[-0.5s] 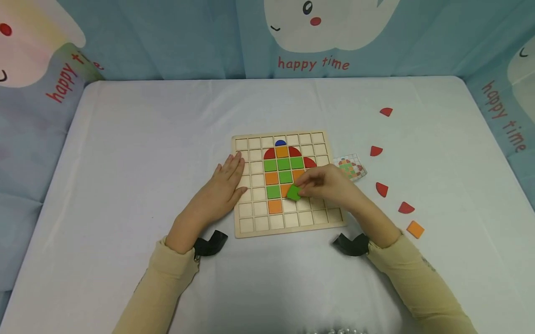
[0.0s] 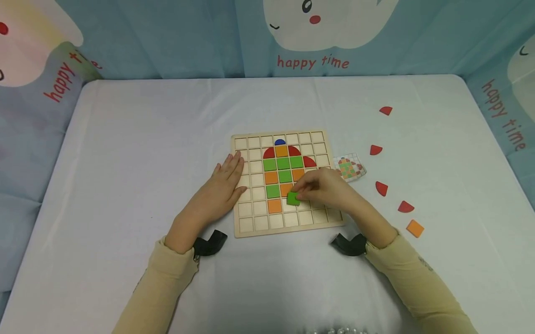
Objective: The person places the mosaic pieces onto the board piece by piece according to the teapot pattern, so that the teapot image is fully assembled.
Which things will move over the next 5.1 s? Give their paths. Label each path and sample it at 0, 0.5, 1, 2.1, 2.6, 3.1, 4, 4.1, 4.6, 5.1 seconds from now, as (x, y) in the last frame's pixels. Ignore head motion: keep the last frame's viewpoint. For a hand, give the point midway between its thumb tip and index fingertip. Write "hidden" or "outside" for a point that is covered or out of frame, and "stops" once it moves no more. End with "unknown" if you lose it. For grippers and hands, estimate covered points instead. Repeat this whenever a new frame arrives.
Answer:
orange square tile: (415, 228) (415, 228) (415, 228) (415, 228) (415, 228) (415, 228) (415, 227) (415, 227) (407, 218) (390, 202)
red quarter-circle tile: (405, 207) (405, 207) (405, 207) (405, 207) (405, 207) (405, 207) (405, 207) (405, 207) (405, 207) (389, 190)
right hand: (291, 196) (289, 198) (288, 200) (303, 197) (337, 198) (375, 205) (415, 228) (412, 229) (404, 220) (387, 205)

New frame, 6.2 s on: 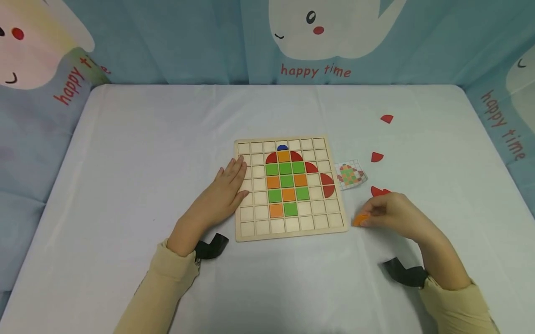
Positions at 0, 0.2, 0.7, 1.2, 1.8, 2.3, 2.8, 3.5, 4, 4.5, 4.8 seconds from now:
orange square tile: (361, 219) (347, 217) (314, 210) (306, 206) stops
right hand: (357, 223) (343, 221) (311, 213) (302, 207) (301, 207) (303, 206) (312, 200) (372, 186) (384, 187) (389, 193) (385, 195)

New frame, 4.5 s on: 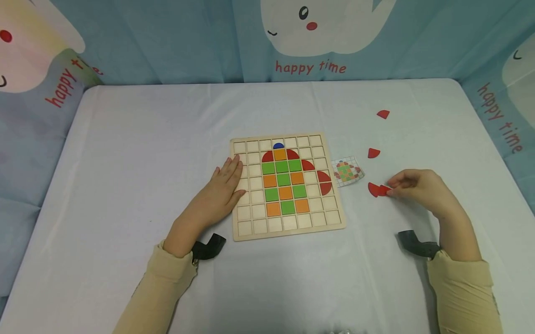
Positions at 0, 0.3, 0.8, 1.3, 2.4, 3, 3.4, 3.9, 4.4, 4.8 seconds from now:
red quarter-circle tile: (385, 190) (384, 190) (385, 190) (386, 191) (333, 194) (316, 202) stops
right hand: (386, 189) (382, 192) (382, 193) (385, 193) (329, 195) (312, 202) (314, 202) (315, 202) (322, 195) (323, 194)

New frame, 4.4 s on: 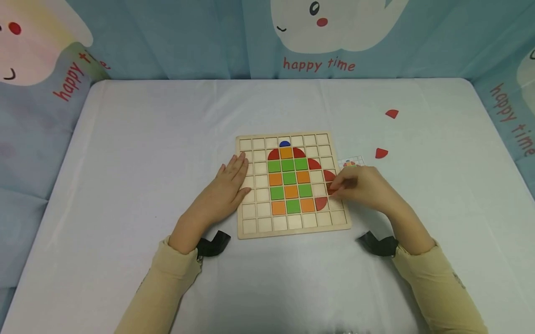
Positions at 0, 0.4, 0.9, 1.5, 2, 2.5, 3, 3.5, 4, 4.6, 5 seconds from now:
right hand: (329, 194) (330, 194) (334, 191) (372, 166) (387, 155) (386, 151) (385, 152) (377, 154) (377, 152) (381, 147) (386, 141)

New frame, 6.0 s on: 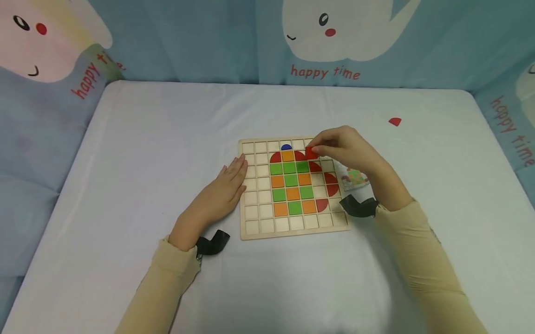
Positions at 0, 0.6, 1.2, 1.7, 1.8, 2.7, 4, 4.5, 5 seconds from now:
red quarter-circle tile: (311, 153) (260, 174) (252, 183) stops
right hand: (307, 150) (252, 171) (244, 179) (248, 181) (247, 181) (260, 174) (380, 181) (383, 196) (381, 196)

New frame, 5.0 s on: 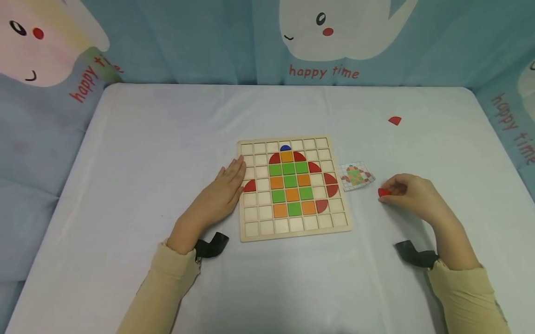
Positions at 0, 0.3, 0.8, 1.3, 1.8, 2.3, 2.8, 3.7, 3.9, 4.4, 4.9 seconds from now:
red quarter-circle tile: (384, 192) (383, 193) (385, 192) (394, 189) (398, 189) (376, 178) (327, 174) (266, 180) (265, 183) stops
right hand: (380, 197) (379, 198) (383, 197) (395, 192) (399, 192) (377, 180) (326, 176) (262, 181) (260, 183) stops

